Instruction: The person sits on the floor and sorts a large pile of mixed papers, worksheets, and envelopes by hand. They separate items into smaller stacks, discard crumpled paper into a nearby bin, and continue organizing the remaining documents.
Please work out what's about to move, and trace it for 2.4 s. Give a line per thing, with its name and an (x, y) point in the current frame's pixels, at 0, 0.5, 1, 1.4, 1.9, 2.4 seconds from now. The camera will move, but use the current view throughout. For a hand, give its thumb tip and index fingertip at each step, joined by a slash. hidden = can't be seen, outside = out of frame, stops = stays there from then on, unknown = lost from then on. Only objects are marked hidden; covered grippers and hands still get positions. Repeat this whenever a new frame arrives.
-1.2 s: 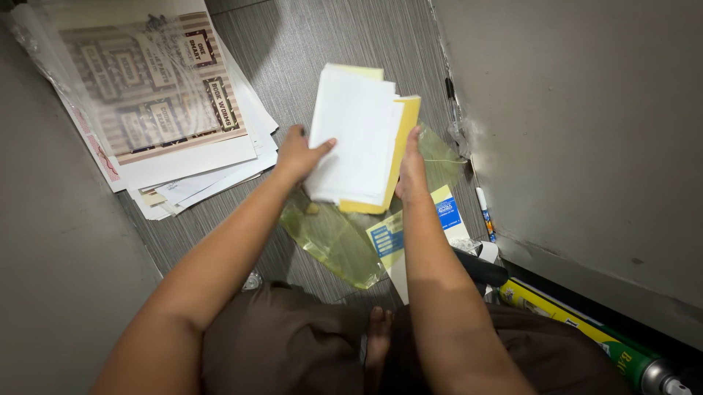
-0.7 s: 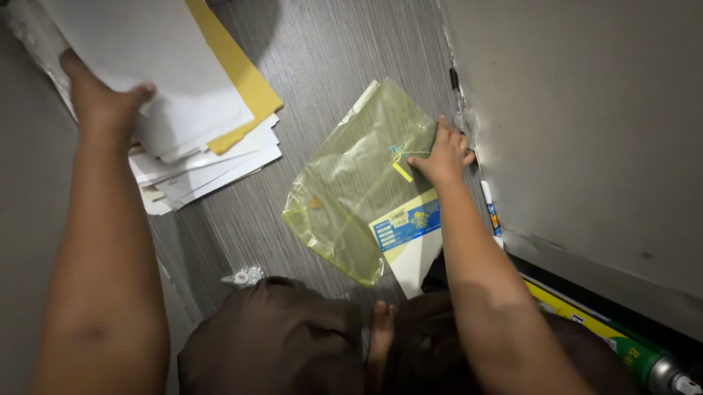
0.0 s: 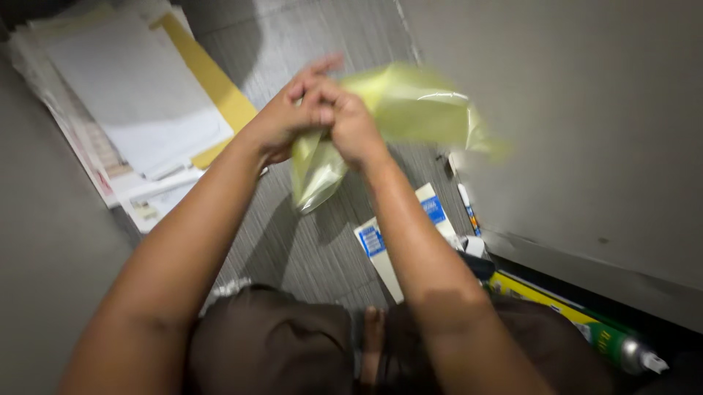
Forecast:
translucent yellow plastic bag: (390, 115) (300, 122) (350, 118) (241, 66) (218, 75) outside
small crumpled clear wrapper: (453, 162) (441, 137) hidden hidden hidden hidden
left hand: (320, 120)/(331, 66) (260, 122)/(252, 104) (302, 119)/(296, 102) (219, 79)/(197, 64) (203, 89)/(185, 65) (177, 23)/outside
right hand: (312, 116)/(302, 110) (420, 144)/(428, 127) (335, 93)/(323, 82) (377, 149)/(371, 126) (386, 163)/(385, 161) (229, 51)/(213, 28)

